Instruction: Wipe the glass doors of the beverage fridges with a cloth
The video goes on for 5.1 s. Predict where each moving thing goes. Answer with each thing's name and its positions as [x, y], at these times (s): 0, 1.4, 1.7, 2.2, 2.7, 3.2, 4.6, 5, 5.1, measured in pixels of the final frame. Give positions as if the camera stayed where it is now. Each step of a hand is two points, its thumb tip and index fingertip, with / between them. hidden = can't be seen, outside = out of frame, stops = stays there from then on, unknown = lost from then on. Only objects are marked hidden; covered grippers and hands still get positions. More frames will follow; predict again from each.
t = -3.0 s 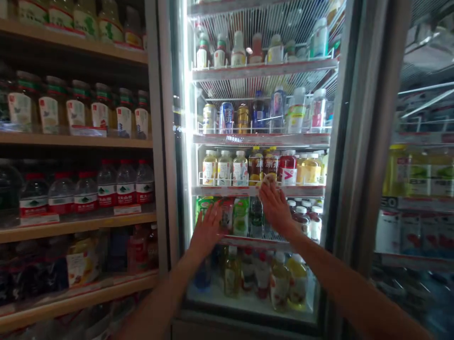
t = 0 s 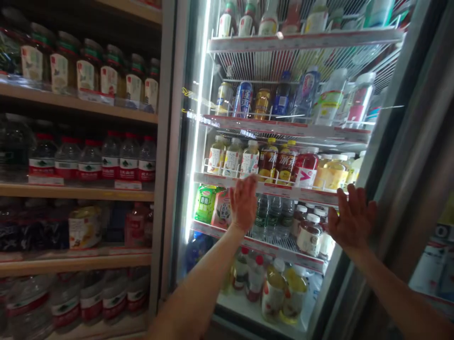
small pale wiping cloth: [249, 185] [260, 161] [256, 144] [240, 122] [225, 104] [226, 94] [225, 115] [229, 130] [203, 131]
left hand: [254, 199]/[255, 183] [256, 177]/[261, 161] [256, 161]/[258, 143] [244, 140]/[244, 121] [234, 118]/[231, 101] [236, 113]/[235, 95] [237, 130]/[233, 114] [232, 144]/[232, 127] [219, 142]/[213, 127]

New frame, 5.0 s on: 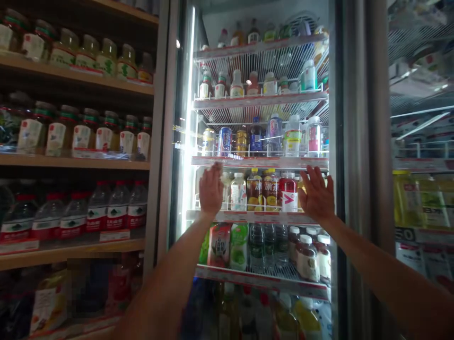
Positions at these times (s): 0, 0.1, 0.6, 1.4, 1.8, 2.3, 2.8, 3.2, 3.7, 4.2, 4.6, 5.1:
small pale wiping cloth: [216, 171] [193, 175] [186, 199] [244, 225] [203, 206] [186, 190] [217, 182] [242, 175] [279, 154] [259, 154] [282, 159] [319, 176]
left hand: [220, 183]/[218, 168] [208, 182]/[201, 170] [199, 209]/[193, 195] [243, 240]/[247, 226] [212, 217]/[206, 203] [201, 197]/[195, 183] [228, 195]/[224, 181] [242, 192]/[236, 172] [219, 206]/[212, 182] [220, 205]/[214, 182] [220, 205]/[215, 182] [227, 212]/[214, 186]
right hand: [298, 188]/[300, 169] [298, 188]/[300, 170] [298, 189]/[300, 171] [299, 188]/[301, 171] [299, 188]/[301, 171] [301, 188]/[301, 171] [302, 189]/[302, 172] [250, 195]/[242, 178] [281, 175]/[272, 164] [259, 171]/[255, 160] [273, 179]/[269, 165] [301, 194]/[303, 177]

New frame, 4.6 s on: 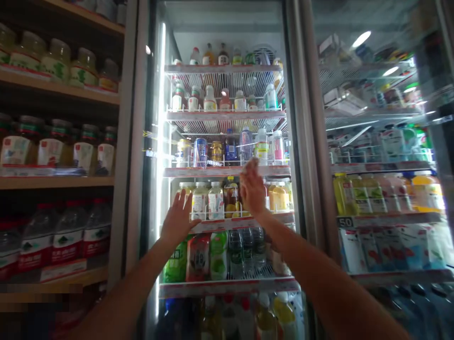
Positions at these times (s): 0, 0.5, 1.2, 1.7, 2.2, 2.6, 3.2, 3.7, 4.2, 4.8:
small pale wiping cloth: [252, 169] [282, 183] [241, 204] [272, 217] [298, 234] [277, 242] [286, 242] [261, 261] [235, 255] [246, 225]
left hand: [197, 217]/[190, 194] [204, 224]/[189, 198] [206, 236]/[197, 210] [208, 245]/[201, 220] [207, 266]/[206, 238] [205, 276]/[207, 246] [204, 276]/[207, 247] [206, 283]/[207, 250] [195, 286]/[198, 258] [192, 288]/[197, 261]
right hand: [245, 188]/[241, 175] [269, 200]/[270, 184] [240, 225]/[235, 210] [264, 239]/[260, 223] [281, 251]/[281, 235] [277, 265]/[268, 251] [284, 261]/[275, 246] [271, 284]/[255, 273] [248, 275]/[230, 268] [253, 255]/[239, 245]

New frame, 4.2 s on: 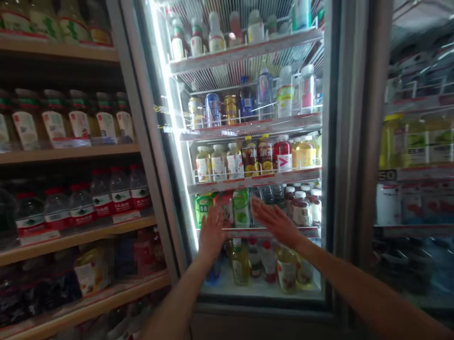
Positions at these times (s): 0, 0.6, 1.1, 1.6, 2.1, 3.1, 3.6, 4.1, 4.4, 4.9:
small pale wiping cloth: [257, 206] [266, 180] [326, 173] [325, 166] [285, 170] [242, 183] [238, 194] [247, 193] [285, 146] [332, 141]
left hand: [223, 229]/[223, 208] [221, 230]/[222, 210] [251, 225]/[253, 204] [250, 215]/[249, 196] [245, 220]/[244, 200] [223, 216]/[220, 196] [216, 215]/[212, 195] [227, 199]/[223, 181] [227, 198]/[223, 181] [230, 199]/[226, 182]
right hand: [269, 221]/[253, 216] [274, 206]/[260, 197] [320, 199]/[315, 182] [313, 194]/[311, 180] [287, 198]/[277, 187] [250, 203]/[238, 195] [250, 208]/[235, 201] [262, 202]/[245, 196] [283, 171]/[277, 156] [316, 167]/[319, 148]

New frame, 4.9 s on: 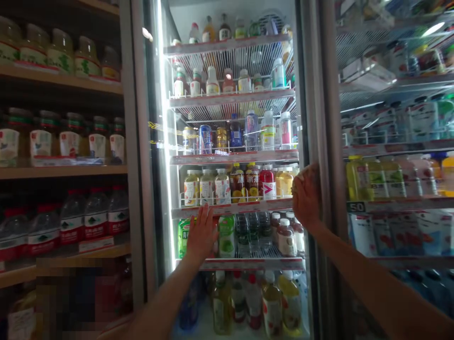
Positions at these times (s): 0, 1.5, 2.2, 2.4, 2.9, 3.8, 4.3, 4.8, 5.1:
small pale wiping cloth: [306, 177] [205, 217] [240, 174] [225, 203] [235, 188] [255, 132] [222, 90] [183, 68] [185, 67]
left hand: [215, 227]/[212, 209] [197, 231]/[189, 209] [191, 242]/[189, 211] [190, 242]/[188, 211] [191, 232]/[187, 209] [262, 138]/[257, 123] [221, 94]/[214, 80] [193, 79]/[188, 66] [187, 76]/[191, 64]
right hand: [295, 198]/[296, 182] [220, 227]/[204, 222] [240, 200]/[231, 189] [238, 213]/[224, 207] [247, 199]/[234, 191] [257, 143]/[257, 115] [244, 91]/[246, 68] [243, 97]/[246, 72] [243, 95]/[244, 71]

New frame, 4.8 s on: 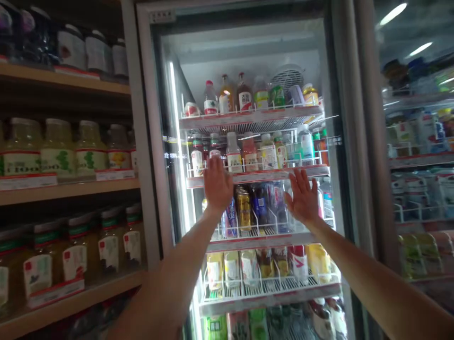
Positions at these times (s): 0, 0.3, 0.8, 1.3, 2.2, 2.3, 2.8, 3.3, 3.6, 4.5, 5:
small pale wiping cloth: [216, 164] [218, 162] [218, 174] [209, 168] [236, 168] [235, 161] [232, 123] [224, 127] [210, 126] [254, 135] [270, 141]
left hand: [229, 177]/[222, 160] [222, 174]/[225, 157] [222, 190]/[227, 175] [214, 183]/[216, 167] [237, 180]/[240, 163] [236, 171]/[240, 156] [235, 134]/[235, 118] [234, 141]/[233, 123] [219, 136]/[213, 118] [257, 147]/[256, 130] [270, 157]/[269, 141]
right hand: [285, 192]/[292, 174] [286, 191]/[290, 172] [253, 178]/[258, 159] [254, 178]/[259, 158] [254, 179]/[259, 160] [254, 180]/[258, 161] [279, 130]/[281, 112] [281, 134]/[283, 114] [281, 136]/[284, 116] [282, 139]/[281, 122] [293, 143]/[287, 130]

